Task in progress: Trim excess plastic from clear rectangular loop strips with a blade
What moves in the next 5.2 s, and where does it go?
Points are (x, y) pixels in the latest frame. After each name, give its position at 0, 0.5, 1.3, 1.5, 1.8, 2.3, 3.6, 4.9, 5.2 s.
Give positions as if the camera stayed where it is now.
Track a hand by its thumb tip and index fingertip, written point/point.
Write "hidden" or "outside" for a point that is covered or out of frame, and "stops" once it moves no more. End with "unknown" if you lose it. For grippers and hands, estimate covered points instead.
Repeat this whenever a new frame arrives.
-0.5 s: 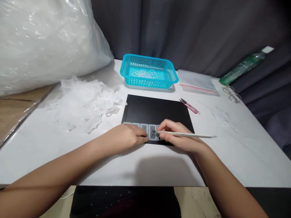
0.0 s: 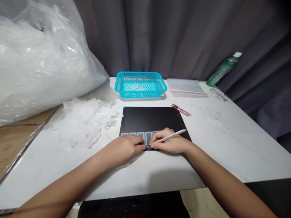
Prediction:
white-handled blade: (167, 137) (167, 137) (170, 139) (169, 140) (169, 140) (169, 141) (176, 154) (162, 146) (165, 147)
clear strip of rectangular loops: (147, 138) (147, 138) (147, 137) (147, 137) (148, 138) (147, 138) (145, 137) (144, 145) (145, 144)
left hand: (140, 149)/(147, 149) (141, 148)/(148, 149) (136, 147)/(146, 148) (137, 148)/(146, 148) (138, 149)/(146, 149) (136, 149)/(146, 148) (136, 153)/(145, 150) (140, 147)/(139, 138) (140, 147)/(138, 139)
right hand: (152, 146)/(152, 148) (152, 145)/(152, 147) (153, 145)/(153, 148) (152, 146)/(152, 148) (152, 146)/(151, 148) (152, 147)/(151, 150) (162, 131)/(159, 132) (153, 145)/(147, 138) (155, 144)/(150, 140)

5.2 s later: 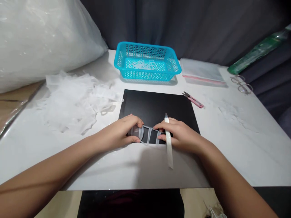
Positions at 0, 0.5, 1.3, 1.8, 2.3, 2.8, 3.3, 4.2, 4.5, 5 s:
white-handled blade: (169, 140) (179, 125) (172, 128) (172, 132) (168, 148) (175, 129) (171, 136) (187, 131) (185, 130) (165, 131)
clear strip of rectangular loops: (146, 135) (149, 128) (148, 126) (149, 126) (144, 125) (145, 127) (144, 125) (143, 128) (149, 128) (147, 127)
left hand: (141, 138)/(139, 130) (139, 136)/(144, 132) (138, 142)/(144, 139) (135, 140)/(146, 139) (129, 143)/(145, 141) (127, 145)/(145, 142) (128, 145)/(145, 141) (131, 134)/(137, 126) (135, 134)/(142, 123) (132, 133)/(137, 130)
right hand: (158, 136)/(153, 131) (172, 117)/(168, 110) (151, 134)/(149, 136) (151, 135)/(151, 138) (150, 134)/(148, 137) (154, 131)/(153, 133) (150, 137)/(147, 141) (163, 119)/(160, 119) (168, 117)/(166, 117) (143, 137)/(141, 138)

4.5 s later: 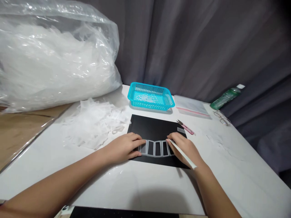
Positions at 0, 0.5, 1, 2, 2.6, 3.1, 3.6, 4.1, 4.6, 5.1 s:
white-handled blade: (181, 152) (165, 151) (163, 152) (164, 164) (234, 139) (201, 131) (193, 130) (190, 127) (174, 115) (199, 134)
pink thread snips: (186, 127) (186, 127) (186, 127) (186, 127) (186, 127) (186, 127) (193, 120) (180, 123) (166, 114) (166, 116)
left hand: (141, 153)/(146, 143) (138, 151)/(142, 149) (139, 154)/(141, 155) (138, 154)/(136, 159) (137, 154)/(136, 159) (134, 151)/(138, 143) (135, 150)/(139, 142) stops
right hand: (168, 140)/(166, 139) (147, 155)/(145, 157) (145, 155)/(143, 157) (146, 157)/(144, 160) (208, 124)/(206, 124) (197, 126)/(196, 124) (193, 122)/(195, 125) (181, 119)/(180, 117) (170, 111)/(170, 110) (192, 119)/(188, 126)

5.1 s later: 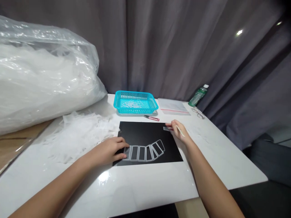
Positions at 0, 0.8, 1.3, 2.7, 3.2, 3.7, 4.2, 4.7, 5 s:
white-handled blade: (180, 130) (142, 149) (143, 149) (159, 150) (172, 131) (168, 147) (172, 143) (175, 157) (173, 159)
clear strip of rectangular loops: (142, 153) (136, 152) (134, 155) (141, 153) (143, 153) (146, 151) (149, 150) (143, 148) (142, 149)
left hand: (126, 154)/(130, 147) (121, 157)/(129, 144) (120, 158)/(130, 144) (121, 163)/(131, 138) (123, 162)/(126, 154) (127, 157)/(125, 154) (142, 157)/(144, 155) (146, 163)/(149, 157) (146, 165)/(148, 159)
right hand: (172, 118)/(171, 125) (129, 158)/(127, 159) (129, 159)/(126, 160) (150, 133)/(146, 130) (161, 128)/(160, 128) (164, 147)/(166, 143) (158, 143)/(155, 144) (156, 157)/(160, 159) (156, 160)/(159, 161)

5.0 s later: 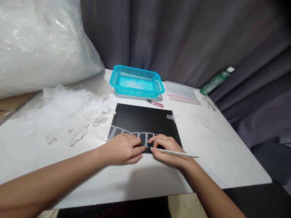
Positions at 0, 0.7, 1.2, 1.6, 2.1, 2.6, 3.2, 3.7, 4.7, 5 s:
white-handled blade: (174, 153) (165, 172) (203, 129) (193, 127) (230, 125) (255, 134) (185, 110) (184, 111) (160, 138) (172, 141)
clear strip of rectangular loops: (139, 137) (138, 136) (141, 137) (137, 136) (128, 137) (127, 136) (123, 133) (123, 135) (125, 141) (125, 141)
clear rectangular loop: hidden hidden (168, 125) (157, 126) (173, 130) (214, 150) (170, 141) (168, 146) (144, 151) (140, 146)
left hand: (141, 155)/(144, 149) (138, 153)/(145, 150) (138, 153)/(146, 149) (144, 148)/(145, 129) (142, 140)/(134, 147) (141, 140)/(132, 148) (143, 144)/(137, 147) (144, 150)/(151, 148) (140, 149)/(142, 151) (138, 145)/(131, 151)
right hand: (154, 151)/(156, 153) (152, 148)/(151, 153) (192, 117)/(194, 121) (169, 121)/(175, 126) (183, 115)/(190, 122) (193, 123)/(202, 131) (186, 108)/(191, 118) (184, 107)/(188, 119) (144, 127)/(147, 137) (150, 127)/(152, 133)

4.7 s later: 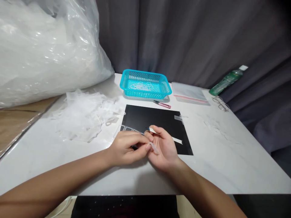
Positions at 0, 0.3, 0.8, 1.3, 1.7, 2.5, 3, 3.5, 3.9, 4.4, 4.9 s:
white-handled blade: (168, 137) (180, 139) (187, 158) (187, 163) (184, 159) (185, 162) (184, 163) (178, 166) (180, 135) (164, 162) (182, 146)
clear strip of rectangular loops: (134, 131) (134, 131) (134, 131) (134, 131) (134, 131) (134, 131) (134, 131) (134, 131) (134, 131) (138, 142) (138, 142)
clear rectangular loop: (154, 148) (150, 143) (148, 136) (143, 135) (136, 152) (137, 152) (138, 153) (141, 155) (137, 121) (142, 119) (142, 119)
left hand: (149, 145)/(152, 148) (148, 142)/(142, 147) (147, 143)/(151, 141) (145, 142)/(142, 147) (140, 138)/(132, 149) (142, 134)/(135, 146) (141, 135)/(135, 146) (143, 138)/(137, 151) (139, 124)/(138, 127) (138, 129)/(143, 125) (139, 133)/(137, 135)
right hand: (152, 126)/(155, 136) (159, 125)/(161, 131) (154, 139)/(158, 139) (154, 142)/(157, 142) (150, 150)/(155, 148) (150, 152)/(154, 150) (150, 151)/(154, 150) (152, 144)/(154, 146) (158, 125)/(158, 125) (148, 147)/(150, 147) (168, 127)/(175, 130)

